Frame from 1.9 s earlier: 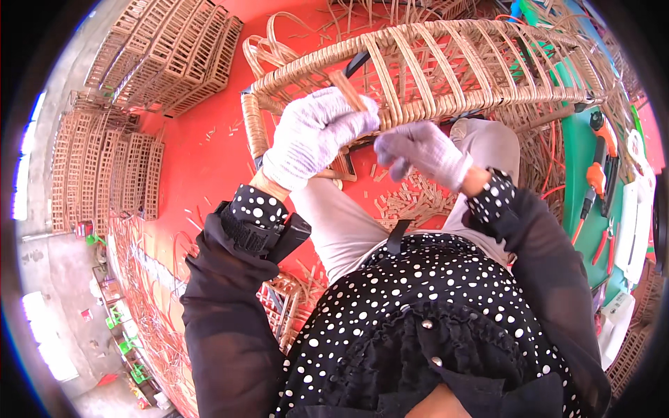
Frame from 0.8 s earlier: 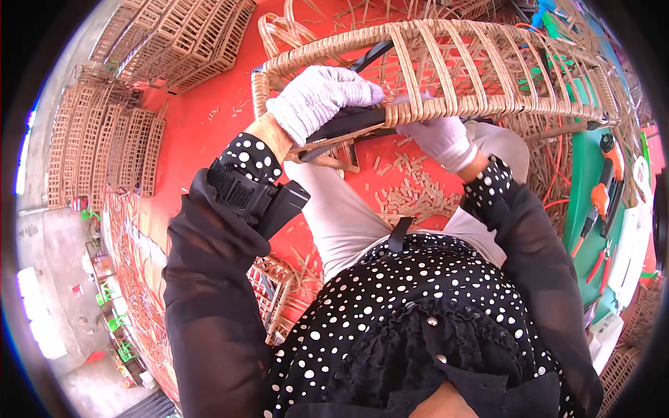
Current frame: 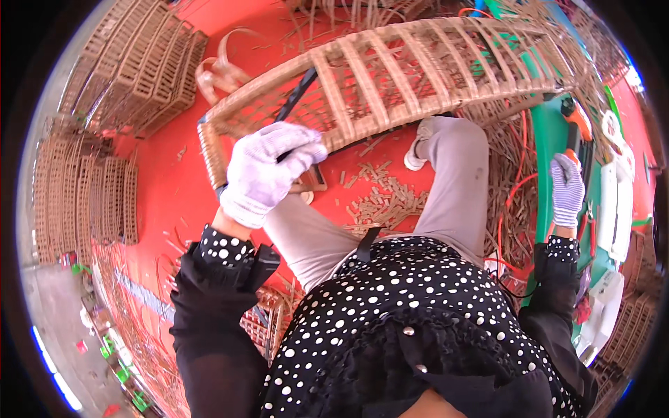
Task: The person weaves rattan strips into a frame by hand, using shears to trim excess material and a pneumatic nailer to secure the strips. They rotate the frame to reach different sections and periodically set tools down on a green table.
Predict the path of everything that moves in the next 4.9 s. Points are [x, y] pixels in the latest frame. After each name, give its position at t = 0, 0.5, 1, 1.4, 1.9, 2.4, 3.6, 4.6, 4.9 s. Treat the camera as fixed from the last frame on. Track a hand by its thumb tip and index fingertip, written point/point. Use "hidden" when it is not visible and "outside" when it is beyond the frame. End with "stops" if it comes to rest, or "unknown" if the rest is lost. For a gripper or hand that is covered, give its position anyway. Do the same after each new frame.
woven rattan frame: [395, 79] [400, 78] [357, 90] [357, 88] [318, 99] [320, 98] [438, 73] [372, 99] [361, 96]
orange pneumatic nailer: [577, 138] [565, 132] [601, 158] [576, 143] [375, 139] [350, 125] [576, 153] stops
red-handled shears: [587, 228] [587, 228] [587, 228] [587, 228] [587, 228] [587, 228] [587, 228] [417, 152] [374, 151]
left hand: [312, 158]/[311, 144] [291, 164]/[286, 152] [325, 165]/[317, 148] [336, 161]/[325, 141] [337, 166]/[325, 150] [348, 163]/[336, 150] [293, 159]/[292, 156] [348, 171]/[352, 146] [340, 161]/[348, 148]
right hand: [553, 164]/[556, 157] [565, 138]/[579, 137] [602, 165]/[600, 156] [599, 203]/[588, 162] [454, 158]/[416, 118] [416, 164]/[377, 133] [602, 170]/[597, 175] [452, 160]/[438, 102] [413, 160]/[389, 102]

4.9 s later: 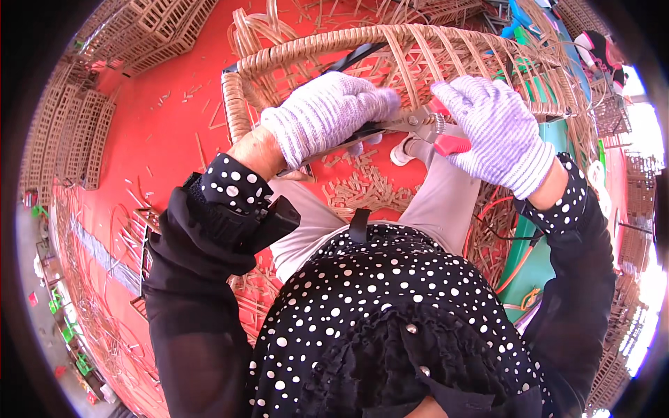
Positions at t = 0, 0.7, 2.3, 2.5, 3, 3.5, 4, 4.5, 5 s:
woven rattan frame: [418, 73] [428, 68] [435, 76] [439, 78] [434, 77] [422, 68] [439, 65] [435, 67] [434, 73]
red-handled shears: [429, 125] [554, 238] [560, 266] [560, 266] [560, 266] [560, 266] hidden hidden hidden
flat rattan strip: hidden outside [406, 141] [385, 152] [378, 134] [365, 99] [348, 42] [313, 22] [378, 177]
left hand: [376, 127]/[383, 118] [275, 27]/[277, 26] [344, 35]/[350, 25] [353, 40]/[355, 28] [345, 57]/[347, 35] [362, 102]/[356, 106] [377, 96]/[371, 89] [370, 79]/[371, 61] [370, 186]/[384, 172]
right hand: [442, 148]/[441, 88] [550, 233]/[568, 227] [426, 190]/[415, 211] [393, 208]/[387, 223] [370, 180]/[370, 192] [351, 94]/[348, 86] [361, 46]/[384, 67] [363, 76]/[376, 86] [382, 124]/[371, 85]

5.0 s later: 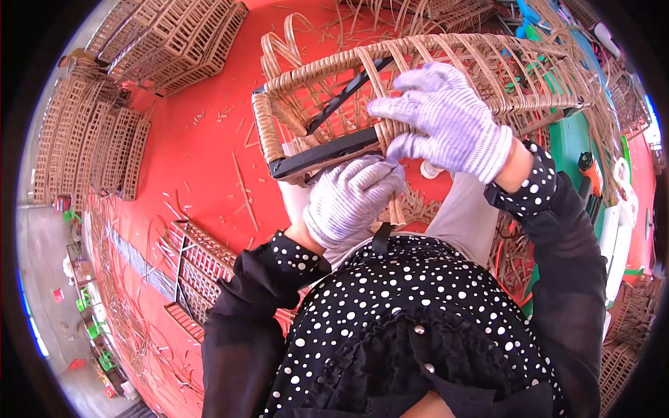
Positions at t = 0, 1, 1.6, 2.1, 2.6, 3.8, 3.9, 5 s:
woven rattan frame: [434, 86] [432, 84] [431, 86] [427, 86] [424, 85] [435, 83] [432, 83] [409, 88]
flat rattan strip: [393, 188] [343, 98] [380, 143] [377, 132] [373, 132] [363, 138] [360, 140] [367, 141]
left hand: [387, 197]/[398, 183] [343, 95]/[348, 100] [385, 173]/[387, 157] [345, 154]/[341, 132] [357, 109]/[357, 113] [367, 158]/[358, 139] [363, 157]/[354, 142] [375, 158]/[359, 138]
right hand: [392, 138]/[378, 104] [378, 143]/[383, 112] [378, 145]/[382, 111] [378, 148]/[385, 120] [375, 146]/[381, 116] [595, 173]/[605, 172] [595, 178]/[605, 180] [578, 188]/[589, 182]

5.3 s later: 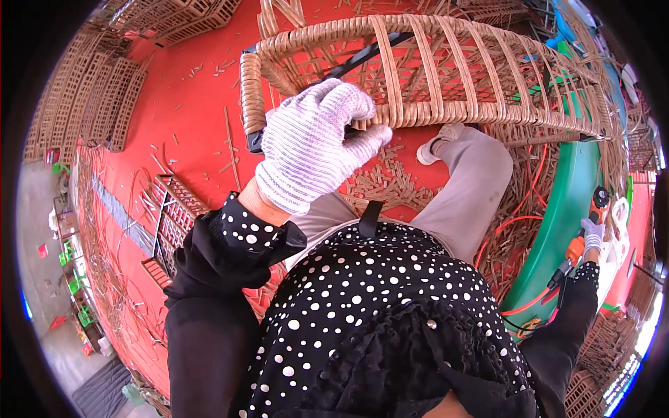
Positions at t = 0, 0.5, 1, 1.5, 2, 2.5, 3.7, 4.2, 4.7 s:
woven rattan frame: [429, 73] [420, 71] [420, 71] [423, 73] [428, 73] [425, 71] [425, 72] [439, 73] [467, 80]
orange pneumatic nailer: [590, 227] [587, 223] [579, 212] [579, 212] [579, 212] [579, 212] [579, 212] [579, 212] [576, 224]
flat rattan strip: [368, 119] [369, 117] [372, 117] [378, 111] [377, 116] [370, 115] [373, 118] [378, 116] [333, 123]
left hand: [377, 135]/[360, 115] [371, 132]/[352, 118] [342, 103]/[339, 97] [366, 121]/[357, 103] [362, 124]/[354, 107] [354, 114]/[354, 104] [360, 160]/[364, 138] [366, 134]/[360, 105] [317, 133]/[319, 112]
right hand: [580, 215]/[588, 220] [527, 140]/[532, 108] [385, 131]/[377, 96] [378, 135]/[384, 100] [389, 129]/[378, 85] [381, 126]/[383, 97] [374, 136]/[377, 106] [393, 135]/[383, 93] [580, 226]/[592, 236]

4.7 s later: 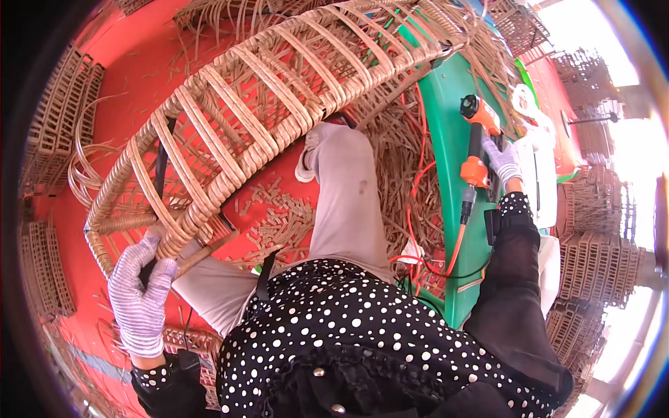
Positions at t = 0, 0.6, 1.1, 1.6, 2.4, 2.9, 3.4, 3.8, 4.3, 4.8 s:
woven rattan frame: [256, 110] [250, 109] [234, 103] [238, 109] [239, 114] [244, 110] [247, 114] [246, 108] [248, 106] [257, 98]
orange pneumatic nailer: [480, 141] [499, 143] [276, 230] [263, 173] [501, 147] [480, 127] stops
red-handled shears: [495, 186] [495, 186] [495, 186] [495, 186] [495, 186] [495, 186] [516, 214] [212, 217] [202, 205] [498, 173]
flat rattan strip: [169, 242] [182, 232] hidden hidden hidden hidden hidden hidden hidden hidden
left hand: [163, 261]/[156, 240] [191, 252]/[167, 226] [191, 249]/[176, 240] [192, 247]/[177, 236] [158, 251]/[155, 223] [138, 239]/[142, 225] [163, 238]/[159, 204] [167, 225]/[169, 196] [155, 198]/[158, 201] [109, 154]/[103, 165]
right hand: [484, 140]/[504, 139] [508, 159]/[497, 133] [289, 270]/[266, 226] [308, 250]/[278, 224] [492, 149]/[495, 139] [517, 149]/[515, 149] [507, 200]/[507, 186] [290, 191]/[234, 147] [265, 188]/[229, 146] [491, 183]/[508, 163]

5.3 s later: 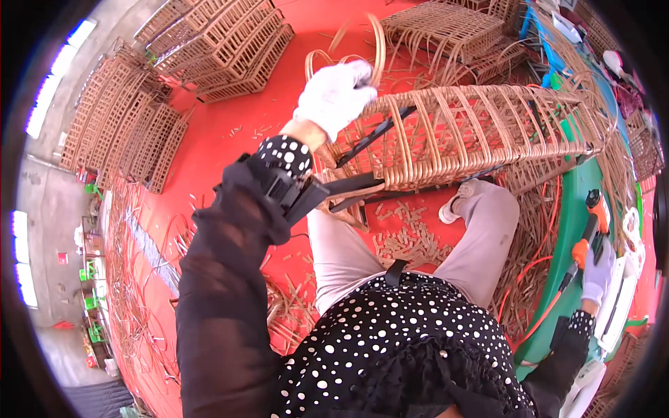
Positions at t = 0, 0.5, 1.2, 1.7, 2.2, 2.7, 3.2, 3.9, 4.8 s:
woven rattan frame: [455, 134] [455, 134] [455, 134] [455, 134] [455, 134] [455, 134] [437, 130] stops
red-handled shears: [590, 287] [590, 298] [590, 298] [593, 304] [585, 303] [559, 299] stops
long rattan strip: [377, 44] [407, 242] [304, 119] [286, 110] [313, 109] [303, 155] [304, 136] [341, 123] [353, 125]
left hand: [372, 94]/[364, 82] [366, 147]/[378, 134] [343, 140]/[349, 147] [333, 152]/[331, 146] [362, 177]/[359, 167] [362, 227]/[357, 219] [350, 172]/[345, 161] [369, 167]/[368, 155] [384, 176]/[380, 163]
right hand: [592, 250]/[606, 238] [430, 174]/[395, 221] [465, 191]/[480, 160] [592, 295]/[597, 297] [584, 223]/[596, 222] [410, 214]/[396, 188] [394, 194]/[385, 177] [397, 215]/[381, 185] [410, 223]/[397, 192]

